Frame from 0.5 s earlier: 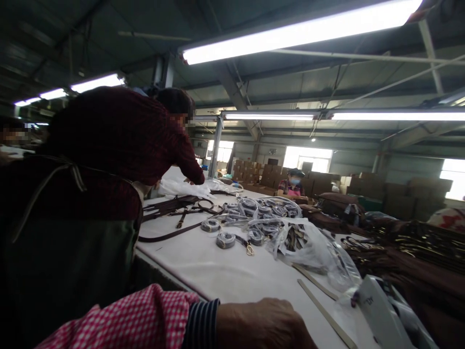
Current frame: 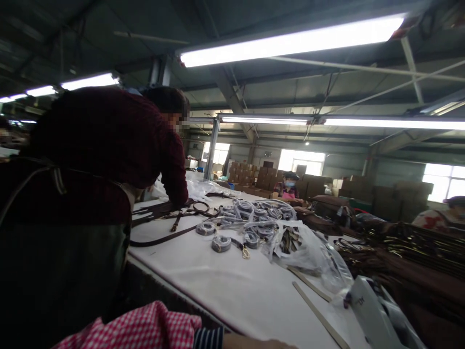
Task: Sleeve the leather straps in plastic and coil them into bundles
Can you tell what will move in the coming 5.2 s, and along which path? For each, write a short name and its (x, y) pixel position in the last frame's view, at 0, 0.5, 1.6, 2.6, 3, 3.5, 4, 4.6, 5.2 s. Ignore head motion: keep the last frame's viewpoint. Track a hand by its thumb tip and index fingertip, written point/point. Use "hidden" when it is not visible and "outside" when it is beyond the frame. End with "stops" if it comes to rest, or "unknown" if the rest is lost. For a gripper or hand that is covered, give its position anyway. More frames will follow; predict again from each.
leather strap in clear plastic sleeve: hidden outside (323, 337) (313, 338) outside outside outside outside outside

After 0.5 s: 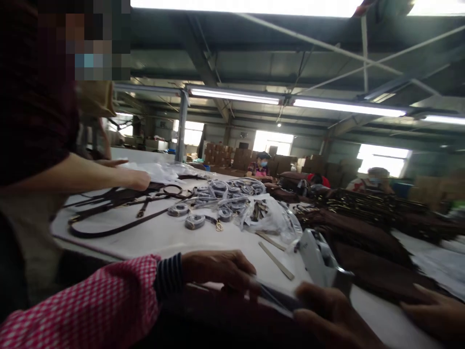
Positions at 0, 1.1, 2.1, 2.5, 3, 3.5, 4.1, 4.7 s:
leather strap in clear plastic sleeve: (278, 298) (275, 276) (267, 279) (299, 311) (316, 312) (313, 309) (327, 321) (289, 304)
left hand: (261, 295)/(250, 303) (261, 280)/(253, 291) (285, 237)/(284, 238) (286, 253)/(286, 259) (299, 281)/(273, 302) (285, 296)/(266, 306) (302, 326)/outside (303, 298)/(295, 272)

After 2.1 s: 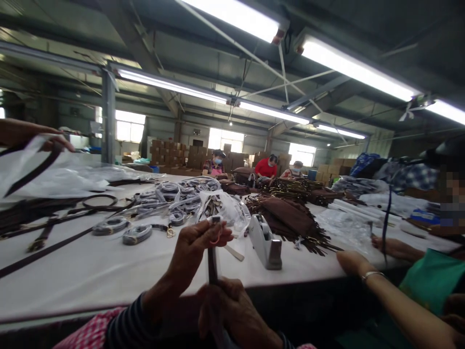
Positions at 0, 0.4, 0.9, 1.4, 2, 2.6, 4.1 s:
leather strap in clear plastic sleeve: (213, 267) (240, 282) (248, 278) (247, 276) (256, 281) (232, 281) (237, 259)
left hand: (226, 226)/(227, 227) (228, 239)/(229, 245) (235, 258)/(216, 284) (226, 275)/(212, 291) (237, 292)/(237, 312) (243, 271)/(238, 253) (235, 280)/(238, 269)
right hand: (206, 284)/(196, 303) (241, 287)/(233, 305) (257, 279)/(258, 302) (252, 275)/(271, 294) (267, 285)/(259, 266) (235, 292)/(233, 312) (250, 262)/(250, 252)

